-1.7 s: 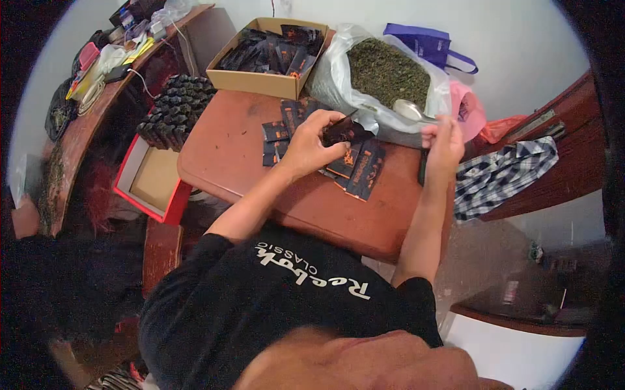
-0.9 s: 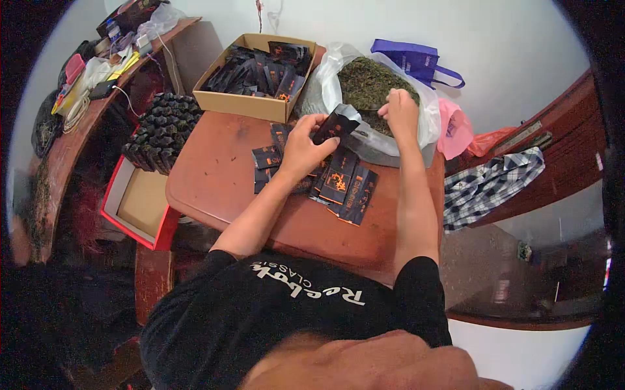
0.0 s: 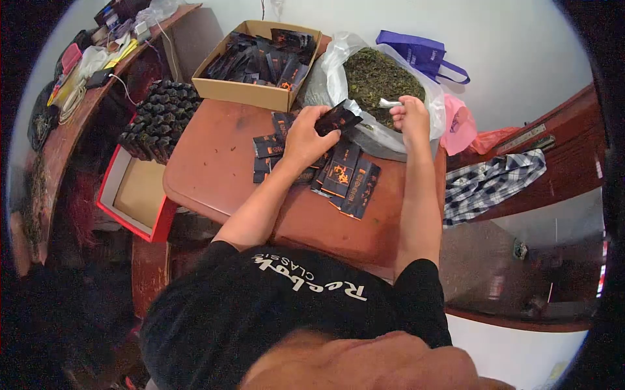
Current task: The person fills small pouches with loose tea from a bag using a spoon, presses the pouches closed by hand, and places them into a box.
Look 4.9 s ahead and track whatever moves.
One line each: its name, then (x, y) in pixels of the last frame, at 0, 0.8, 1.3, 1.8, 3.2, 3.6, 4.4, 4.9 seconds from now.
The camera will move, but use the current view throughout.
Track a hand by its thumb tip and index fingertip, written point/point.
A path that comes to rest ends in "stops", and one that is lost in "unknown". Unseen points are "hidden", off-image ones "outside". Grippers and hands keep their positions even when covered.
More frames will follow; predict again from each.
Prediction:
metal spoon: (387, 103) (375, 110) (390, 100) (368, 101) (377, 106) (359, 109) (383, 108) (383, 100)
right hand: (408, 99)/(399, 98) (392, 92)/(386, 96) (411, 88)/(404, 90) (384, 86)/(379, 88) (400, 93)/(390, 97) (369, 102)/(368, 100) (392, 94)/(392, 96) (404, 96)/(397, 95)

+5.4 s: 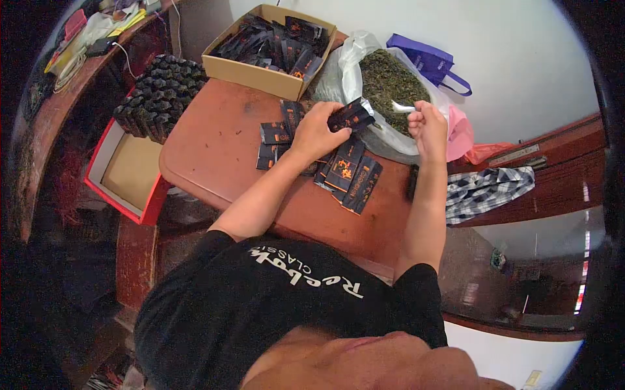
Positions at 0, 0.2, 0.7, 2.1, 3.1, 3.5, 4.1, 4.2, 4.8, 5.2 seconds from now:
metal spoon: (398, 107) (394, 112) (375, 112) (378, 109) (399, 106) (379, 116) (428, 167) (427, 175) (417, 175) (413, 173)
black tea pouch with orange print: (350, 116) (350, 117) (349, 116) (349, 115) (348, 115) (346, 117) (347, 118) (330, 108) (124, 149) (137, 131)
left hand: (347, 130)/(340, 107) (347, 130)/(339, 107) (347, 130)/(339, 107) (345, 130)/(339, 106) (346, 129)/(338, 107) (346, 132)/(340, 107) (346, 133)/(341, 105) (336, 126)/(327, 96) (134, 159)/(121, 151) (141, 136)/(127, 131)
right hand: (426, 103)/(416, 103) (421, 104)/(411, 105) (383, 106)/(382, 106) (401, 101)/(392, 100) (426, 104)/(415, 103) (395, 110)/(392, 106) (444, 181)/(444, 176) (445, 185)/(439, 178) (435, 186)/(427, 178) (432, 184)/(426, 176)

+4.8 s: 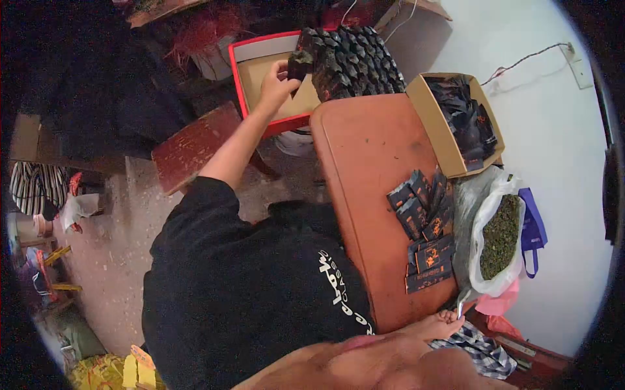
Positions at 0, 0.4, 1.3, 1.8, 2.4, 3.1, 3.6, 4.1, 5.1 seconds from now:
metal spoon: (461, 302) (459, 299) (457, 293) (456, 295) (438, 295) (443, 295) (443, 297) (459, 302) (456, 301)
black tea pouch with orange print: (299, 66) (312, 64) (315, 70) (322, 80) (322, 80) hidden hidden hidden hidden
black tea pouch with orange print: (435, 253) (435, 253) (435, 253) (435, 253) (435, 253) (435, 253) (444, 251) (450, 254) (445, 273)
left hand: (300, 82)/(293, 65) (312, 70)/(304, 54) (308, 72)/(297, 55) (416, 249)/(439, 237) outside (419, 295)/(434, 292) (428, 266)/(455, 252) (434, 255)/(464, 250) (428, 271)/(456, 272)
right hand: (464, 320)/(464, 310) (462, 317)/(463, 308) (463, 311)/(461, 303) (462, 314)/(461, 305) (452, 301)/(452, 294) (452, 299)/(451, 296) (452, 301)/(451, 297) (464, 314)/(463, 306) (464, 317)/(462, 308)

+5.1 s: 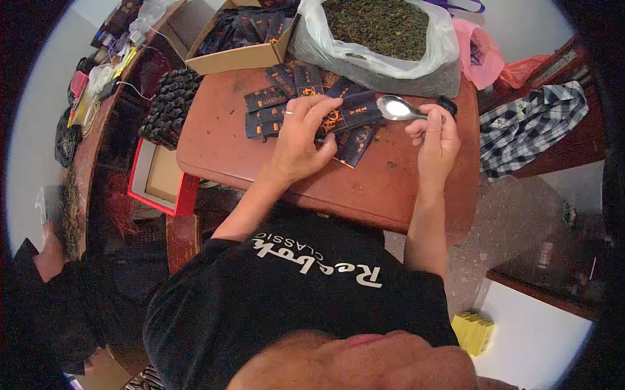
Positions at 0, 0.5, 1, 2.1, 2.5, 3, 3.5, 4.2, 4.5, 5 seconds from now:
metal spoon: (404, 111) (399, 109) (397, 108) (393, 118) (397, 116) (395, 119) (399, 119) (391, 116) stops
black tea pouch with orange print: (350, 112) (345, 110) (341, 108) (355, 116) (359, 114) (366, 117) (365, 118) (360, 111) stops
left hand: (326, 134)/(336, 99) (336, 131)/(334, 94) (338, 129)/(330, 95) (346, 135)/(348, 97) (347, 129)/(348, 92) (352, 130)/(354, 96) (347, 130)/(353, 97) (345, 124)/(350, 92) (347, 124)/(352, 91) (348, 120)/(355, 89)
right hand: (436, 111)/(422, 107) (435, 112)/(420, 108) (434, 112)/(419, 108) (423, 114)/(408, 112) (428, 113)/(412, 110) (418, 111)/(404, 110) (423, 110)/(410, 111) (420, 110)/(408, 112) (417, 114)/(404, 112) (417, 119)/(402, 117)

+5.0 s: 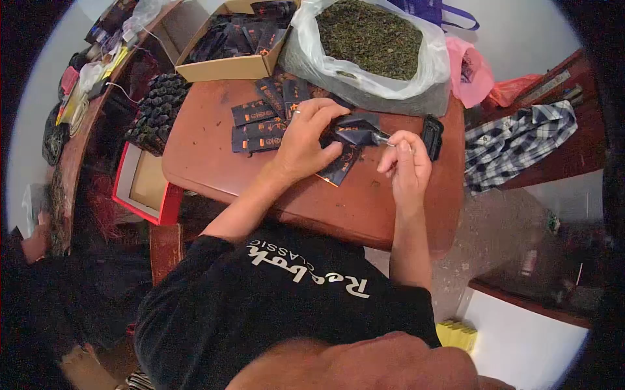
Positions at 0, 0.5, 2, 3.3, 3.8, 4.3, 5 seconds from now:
metal spoon: (379, 138) (380, 133) (418, 122) (346, 81) (364, 17) (358, 39) (375, 50)
black tea pouch with orange print: (352, 130) (344, 127) (333, 96) (316, 93) (316, 90) (312, 86) (310, 82)
left hand: (335, 140)/(343, 110) (335, 145)/(337, 109) (333, 113)/(329, 86) (317, 107)/(309, 82) (317, 106)/(307, 78) (314, 101)/(301, 74) (312, 98)/(300, 74)
right hand: (404, 142)/(389, 139) (412, 145)/(399, 139) (451, 143)/(442, 132) (378, 72)/(366, 69) (387, 10)/(377, 8) (365, 32)/(359, 37) (389, 42)/(380, 43)

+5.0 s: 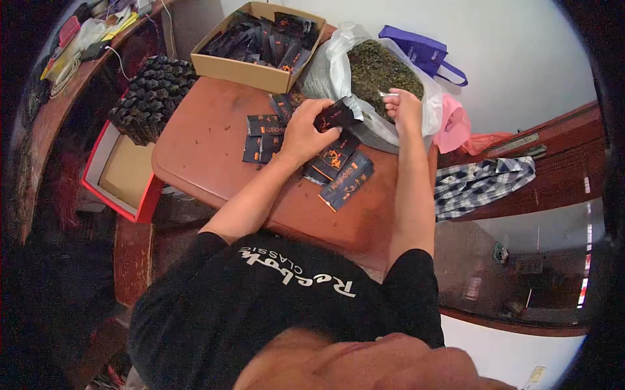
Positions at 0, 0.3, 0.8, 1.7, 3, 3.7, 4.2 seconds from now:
metal spoon: (386, 95) (395, 95) (388, 106) (368, 106) (375, 105) (391, 100) (388, 109)
right hand: (400, 92)/(391, 89) (410, 92)/(401, 90) (409, 98)/(398, 97) (378, 103)/(375, 98) (394, 95)/(386, 94) (409, 96)/(401, 95) (411, 101)/(401, 101)

